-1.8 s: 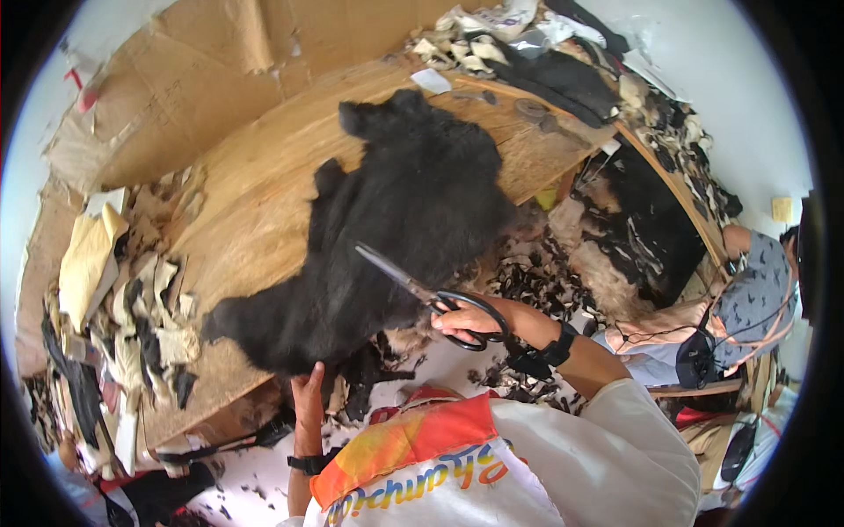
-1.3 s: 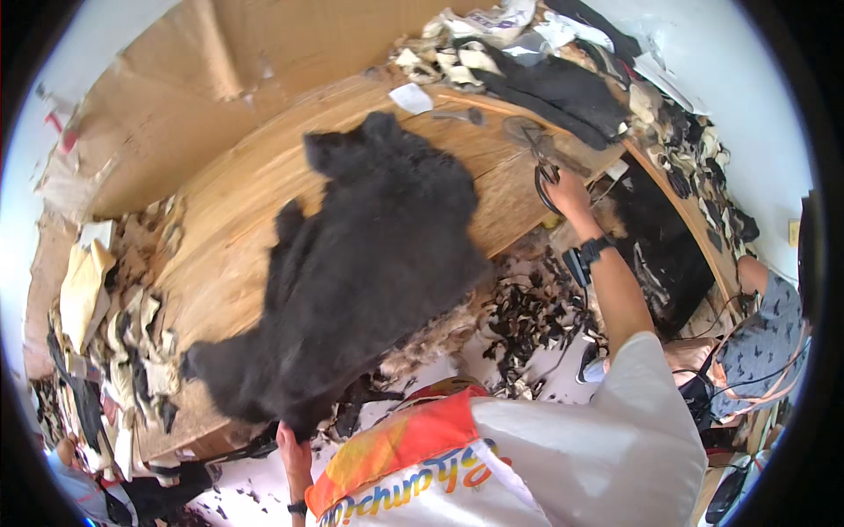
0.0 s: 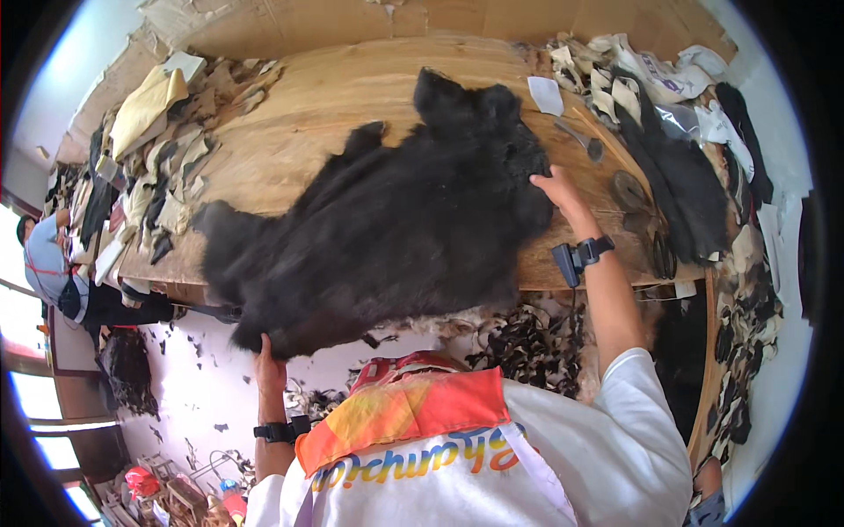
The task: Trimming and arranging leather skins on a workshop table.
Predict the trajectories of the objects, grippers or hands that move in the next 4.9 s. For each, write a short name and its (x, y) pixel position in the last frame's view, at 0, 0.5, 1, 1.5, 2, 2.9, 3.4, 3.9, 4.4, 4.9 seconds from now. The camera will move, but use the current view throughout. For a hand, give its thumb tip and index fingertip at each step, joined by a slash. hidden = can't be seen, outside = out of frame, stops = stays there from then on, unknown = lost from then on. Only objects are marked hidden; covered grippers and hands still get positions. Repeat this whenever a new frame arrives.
black fur hide with cream underside: (396, 231) (307, 370) (363, 207) (370, 217) (374, 223) (375, 225) (363, 222) (346, 228) (344, 222) (361, 221)
left hand: (261, 335)/(263, 326) (142, 347)/(148, 321) (240, 240)/(234, 223) (198, 270)/(190, 266) (260, 273)/(269, 245) (229, 206)/(222, 213) (222, 212)/(217, 217) (259, 156)/(240, 149) (245, 150)/(239, 156) (242, 157)/(236, 152)
right hand: (530, 178)/(536, 177) (630, 178)/(615, 170) (494, 195)/(506, 170) (524, 229)/(538, 213) (553, 235)/(562, 222) (544, 203)/(552, 213) (545, 192)/(558, 204) (491, 168)/(507, 166) (504, 163)/(517, 164) (482, 137)/(497, 142)

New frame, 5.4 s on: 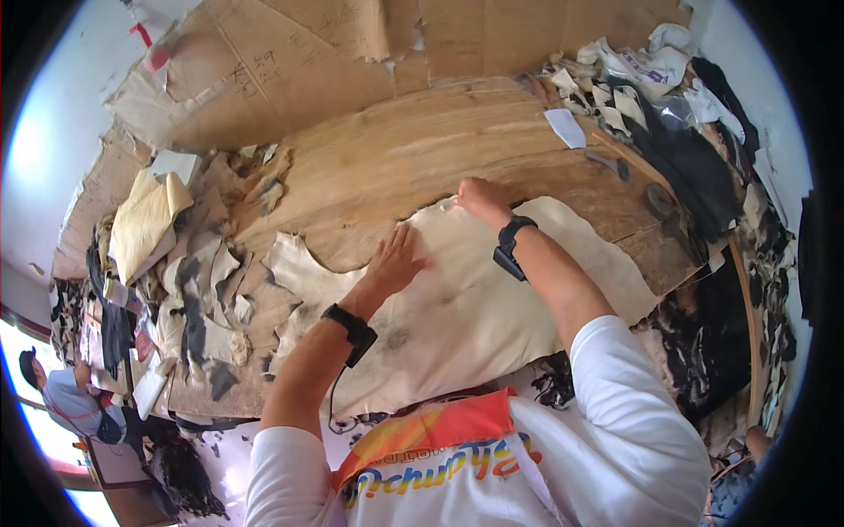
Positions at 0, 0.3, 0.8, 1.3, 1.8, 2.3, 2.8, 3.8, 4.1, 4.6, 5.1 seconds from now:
black fur hide with cream underside: (455, 310) (445, 304) (432, 305) (434, 286) (438, 229) (438, 229) (418, 226) (399, 238) stops
yellow paper pattern: (145, 221) (145, 221) (145, 221) (145, 221) (145, 221) (145, 221) (145, 221) (145, 221) (151, 222) (148, 205) (366, 192)
left hand: (428, 263)/(412, 232) (417, 261)/(398, 227) (374, 373)/(354, 337) (349, 324)/(328, 291) (328, 263)/(315, 234) (310, 298)/(296, 269) (318, 306)/(298, 282) (190, 262)/(189, 253) (156, 241)/(168, 242) (109, 219)/(110, 214) (218, 181)/(235, 153)
right hand: (455, 203)/(465, 197) (454, 191)/(462, 195) (569, 295)/(554, 258) (540, 273)/(531, 234) (502, 216)/(501, 183) (555, 238)/(559, 203) (523, 219)/(523, 187) (445, 294)/(440, 277) (433, 327)/(434, 303) (418, 324)/(422, 301) (419, 267)/(471, 163)

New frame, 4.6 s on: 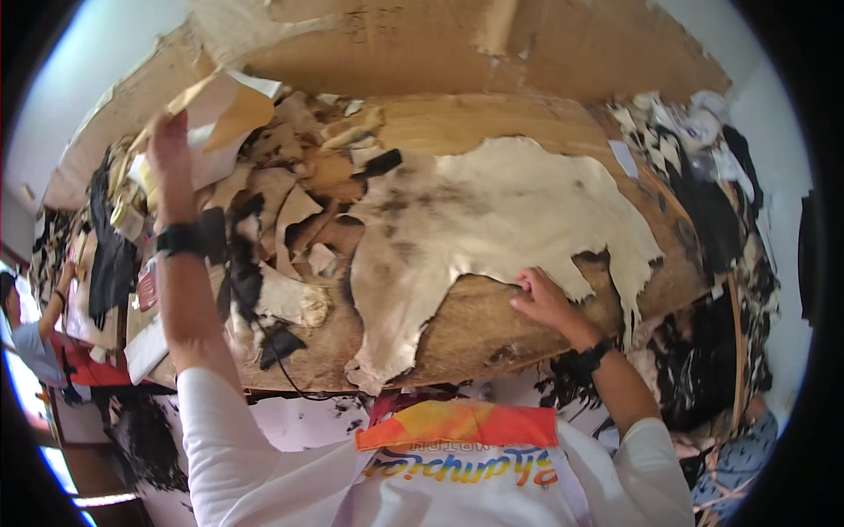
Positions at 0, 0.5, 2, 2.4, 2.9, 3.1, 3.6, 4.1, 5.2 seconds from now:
yellow paper pattern: (218, 119) (632, 174) (575, 212) (583, 210) (592, 215) (594, 215) (582, 219) (574, 218) (566, 218)
left hand: (160, 120)/(164, 115) (586, 109)/(583, 94) (475, 222)/(447, 202) (486, 234)/(464, 220) (514, 241)/(514, 217) (516, 240)/(518, 215) (519, 243)/(521, 216) (520, 243)/(521, 217) (515, 251)/(515, 221)
right hand: (515, 301)/(521, 280) (607, 235)/(646, 174) (625, 239)/(616, 230) (632, 219)/(626, 216) (637, 231)/(630, 227) (639, 236)/(630, 228) (591, 190)/(595, 187) (578, 178)/(582, 176) (577, 171)/(577, 173)

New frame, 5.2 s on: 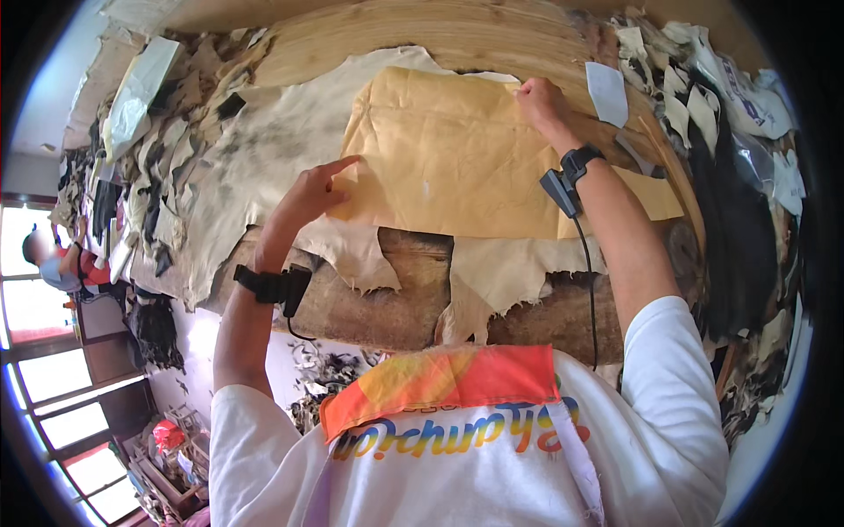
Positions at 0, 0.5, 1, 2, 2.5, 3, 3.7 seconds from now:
yellow paper pattern: (455, 158) (456, 160) (465, 156) (492, 157) (514, 177) (498, 172) (476, 165)
left hand: (339, 196)/(355, 158) (343, 204)/(356, 169) (401, 158)/(398, 136) (439, 137)/(431, 97) (437, 126)/(433, 88) unknown
right hand: (516, 93)/(522, 95) (521, 90)/(526, 90) (494, 110)/(501, 89) (500, 187)/(512, 142) (554, 222)/(569, 179) (591, 240)/(618, 201) (665, 243)/(692, 221)

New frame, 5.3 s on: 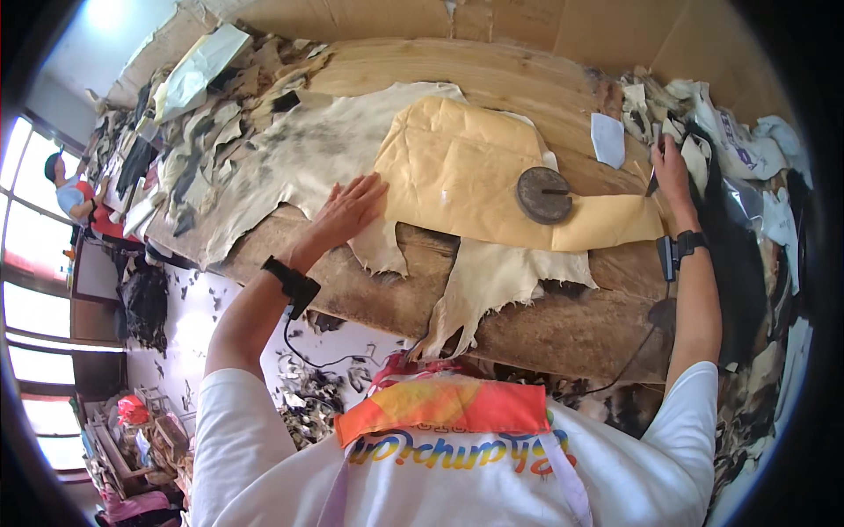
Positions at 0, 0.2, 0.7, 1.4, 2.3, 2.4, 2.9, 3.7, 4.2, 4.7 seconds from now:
wide-bladed leather knife: (655, 169) (700, 137) (656, 209) (658, 295) (630, 293) (627, 297) (625, 298) stops
left hand: (374, 212)/(384, 185) (376, 209)/(384, 183) (381, 206)/(385, 192) (367, 198)/(371, 198) (455, 183)/(456, 163) (474, 176)/(476, 152) (484, 170)/(478, 135) (481, 195)/(484, 159) (477, 177)/(480, 149) (478, 183)/(485, 155)
right hand: (650, 151)/(655, 147) (703, 127)/(706, 119) (675, 194)/(670, 177) (702, 264)/(692, 240) (610, 300)/(620, 289) (608, 304)/(618, 291) (609, 308)/(621, 298) (513, 126)/(522, 131) (486, 121)/(485, 117) (476, 122)/(480, 122)

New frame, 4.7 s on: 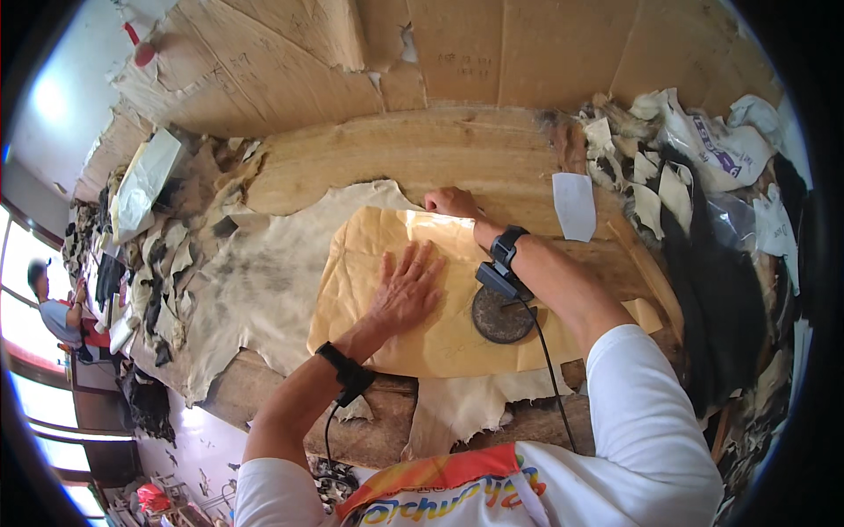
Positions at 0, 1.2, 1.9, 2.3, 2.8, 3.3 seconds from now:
right hand: (425, 213)/(430, 209) (460, 207)/(460, 201) (446, 200)/(454, 197) (417, 209)/(422, 202) (433, 193)/(442, 190) (492, 332)/(485, 279)

